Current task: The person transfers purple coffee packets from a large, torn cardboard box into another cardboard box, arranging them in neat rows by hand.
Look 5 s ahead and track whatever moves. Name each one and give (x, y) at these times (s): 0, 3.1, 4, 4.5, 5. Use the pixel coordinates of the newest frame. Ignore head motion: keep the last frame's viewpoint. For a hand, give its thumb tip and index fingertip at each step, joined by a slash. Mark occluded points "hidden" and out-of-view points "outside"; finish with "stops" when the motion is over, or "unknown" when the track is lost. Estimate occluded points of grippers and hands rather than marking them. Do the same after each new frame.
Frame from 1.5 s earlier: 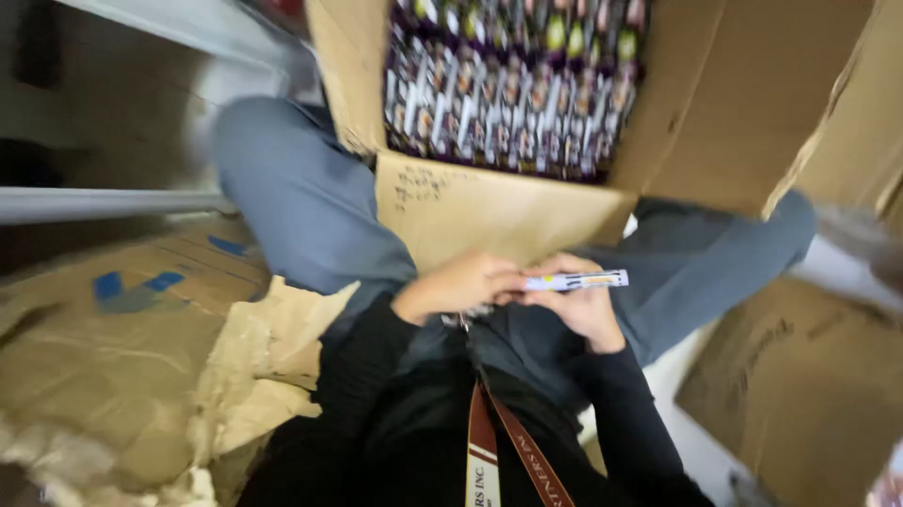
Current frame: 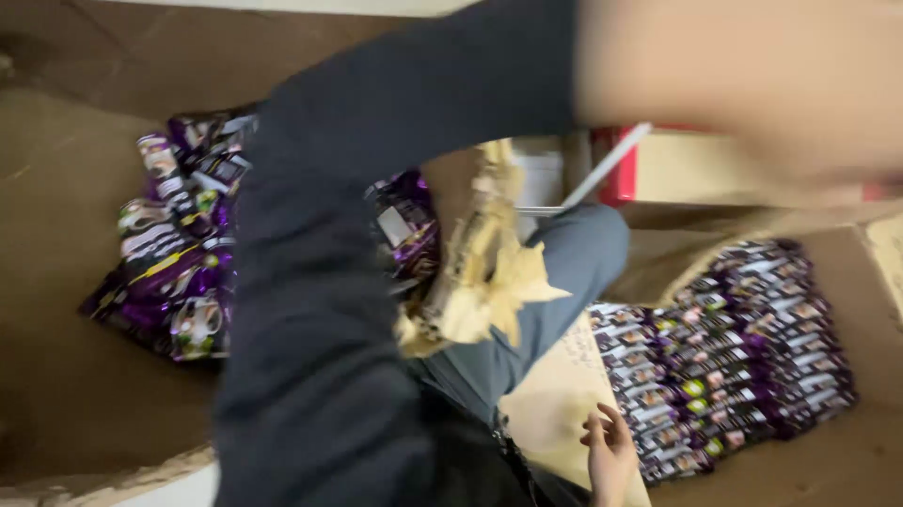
purple coffee packet: hidden (645, 160) (794, 371) (730, 376) (797, 329)
purple coffee packet: hidden (567, 272) (875, 434) (805, 385) (883, 481)
right hand: (594, 418)/(599, 407) (730, 433)/(790, 373) (899, 485)/outside (768, 398)/(849, 399) outside/(857, 454)

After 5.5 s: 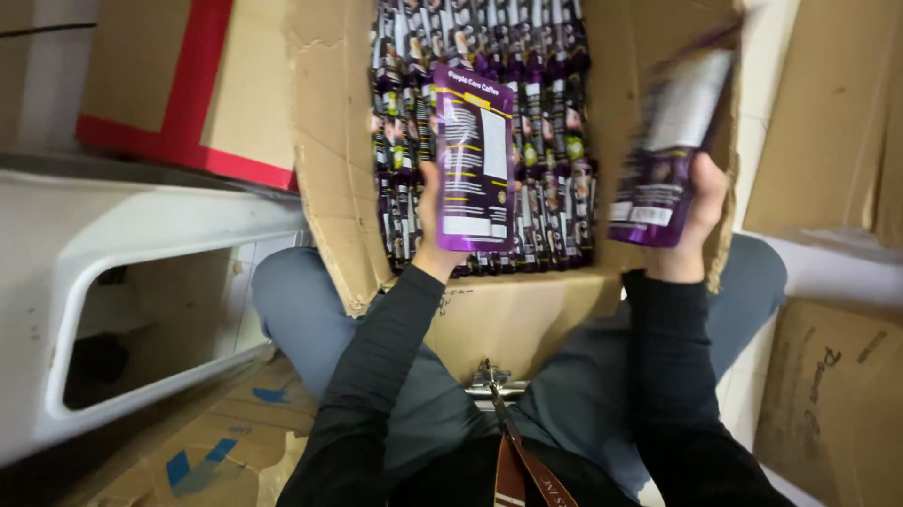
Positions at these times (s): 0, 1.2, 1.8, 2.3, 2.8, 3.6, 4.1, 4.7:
purple coffee packet: (474, 162) (525, 188) (418, 146) (407, 55) (383, 64) (383, 85) (378, 76) (358, 54)
purple coffee packet: (677, 141) (562, 129) (481, 145) (527, 134) (514, 151) (431, 74) (397, 68) (369, 38)
left hand: (429, 162)/(490, 152) (559, 230)/(550, 145) (402, 136)/(392, 106) (394, 125)/(380, 109) (375, 116)/(378, 78) (376, 112)/(375, 71) (374, 108)/(371, 72) (380, 99)/(350, 65)
right hand: (679, 165)/(644, 159) (581, 151)/(547, 144) (458, 137)/(486, 103) (392, 66)/(423, 20) (518, 143)/(567, 113) (454, 55)/(485, 19) (393, 70)/(409, 50) (359, 38)/(376, 13)

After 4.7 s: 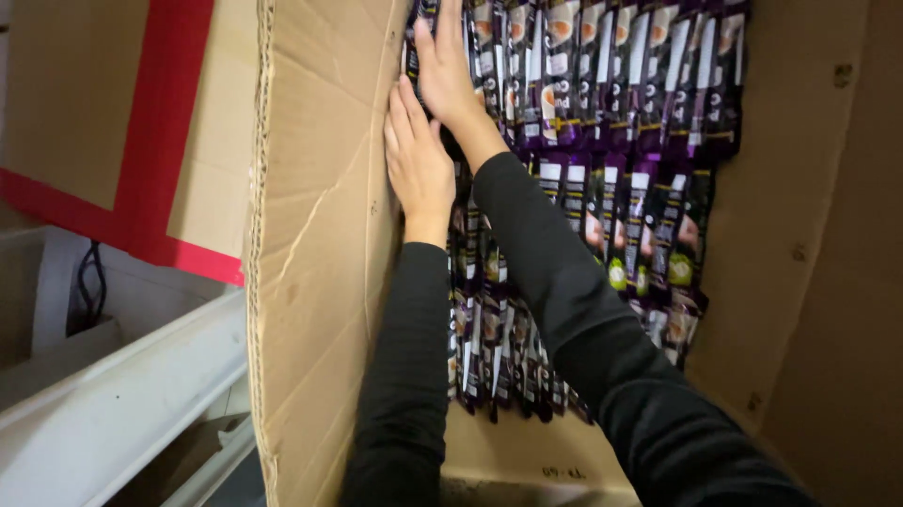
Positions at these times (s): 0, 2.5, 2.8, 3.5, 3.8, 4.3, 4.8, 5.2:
purple coffee packet: hidden hidden outside hidden outside (608, 478) (633, 503) (648, 504)
purple coffee packet: hidden hidden hidden outside outside outside (701, 476) outside
left hand: (439, 122)/(403, 79) outside outside unknown

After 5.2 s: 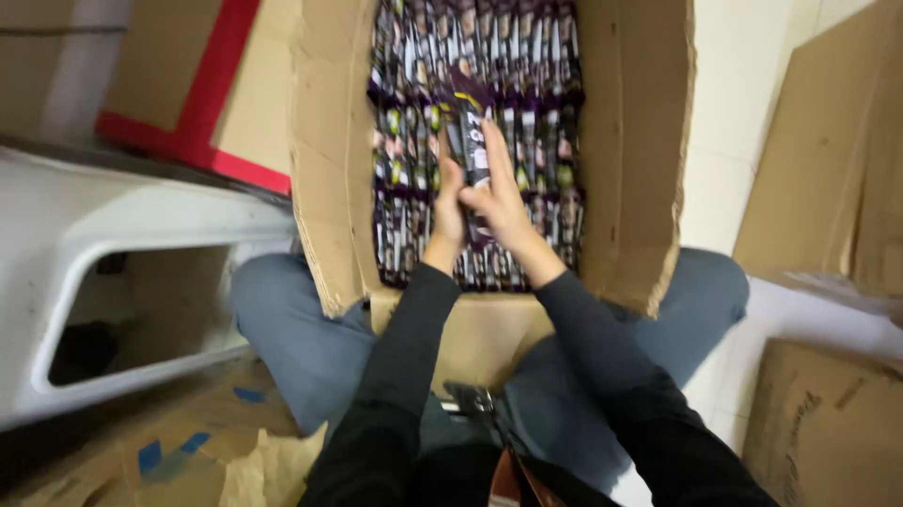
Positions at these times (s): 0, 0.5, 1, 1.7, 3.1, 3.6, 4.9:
purple coffee packet: (454, 155) (480, 83) (410, 22) (414, 22) outside outside hidden
purple coffee packet: (477, 148) (492, 94) (453, 58) (445, 41) (429, 38) (398, 23) hidden
left hand: (451, 160)/(454, 126) (492, 111)/(476, 71) (408, 66)/(405, 45) (412, 64)/(405, 48) (397, 44)/(394, 7) (389, 47)/(380, 9) outside
right hand: (481, 176)/(499, 113) (501, 112)/(499, 125) (460, 67)/(472, 37) (449, 60)/(461, 24) outside (389, 13)/outside unknown

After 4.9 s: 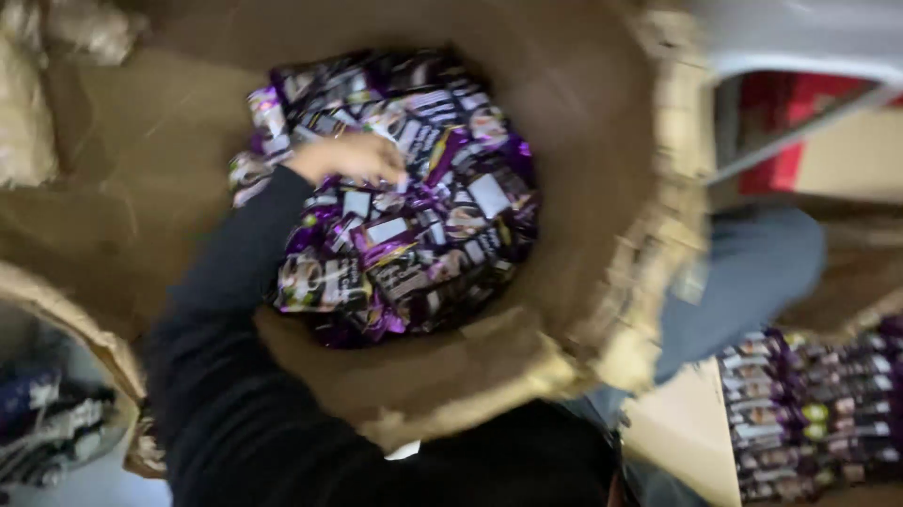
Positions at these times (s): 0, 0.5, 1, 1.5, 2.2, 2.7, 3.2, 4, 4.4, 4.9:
purple coffee packet: hidden hidden (435, 166) outside outside outside outside outside outside outside
purple coffee packet: hidden hidden (378, 216) outside outside outside outside outside outside outside
left hand: (401, 180)/(402, 166) (448, 253)/(434, 233) (414, 189)/(429, 136) outside outside outside outside outside outside outside

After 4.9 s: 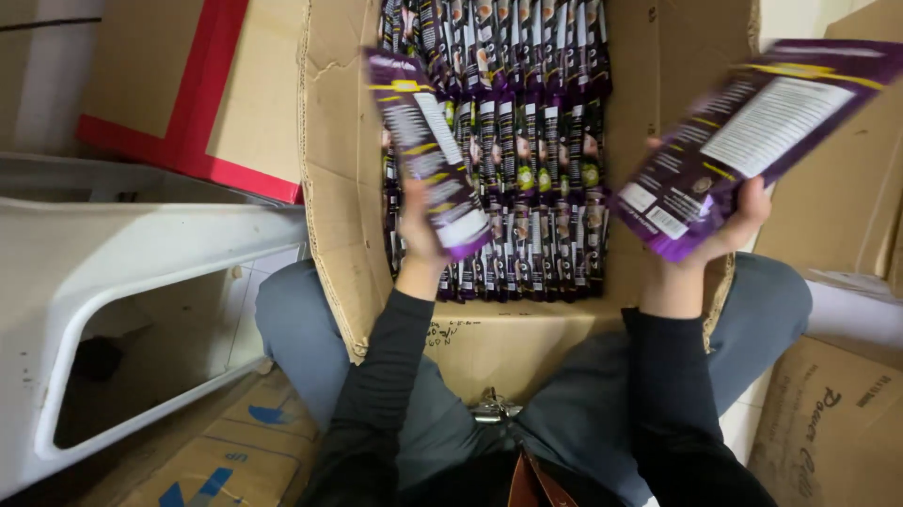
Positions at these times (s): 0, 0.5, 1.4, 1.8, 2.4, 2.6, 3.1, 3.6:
purple coffee packet: (426, 152) (538, 169) (422, 22) (409, 32) hidden hidden hidden hidden
purple coffee packet: (748, 141) (588, 164) (527, 118) (499, 75) (440, 42) hidden hidden hidden
purple coffee packet: hidden hidden hidden hidden (573, 133) (573, 133) (566, 149) (486, 20)
left hand: (414, 183)/(454, 162) (555, 211)/(526, 139) (436, 49)/(411, 10) (419, 49)/outside (432, 24)/(426, 5) (442, 23)/(423, 7) (438, 33)/(424, 6) (441, 45)/(425, 13)
right hand: (739, 187)/(699, 136) (580, 169)/(543, 172) (522, 148)/(540, 103) (489, 104)/(515, 59) (429, 47)/(444, 2) (416, 54)/(423, 16) (562, 166)/(582, 145) (489, 13)/(510, 8)

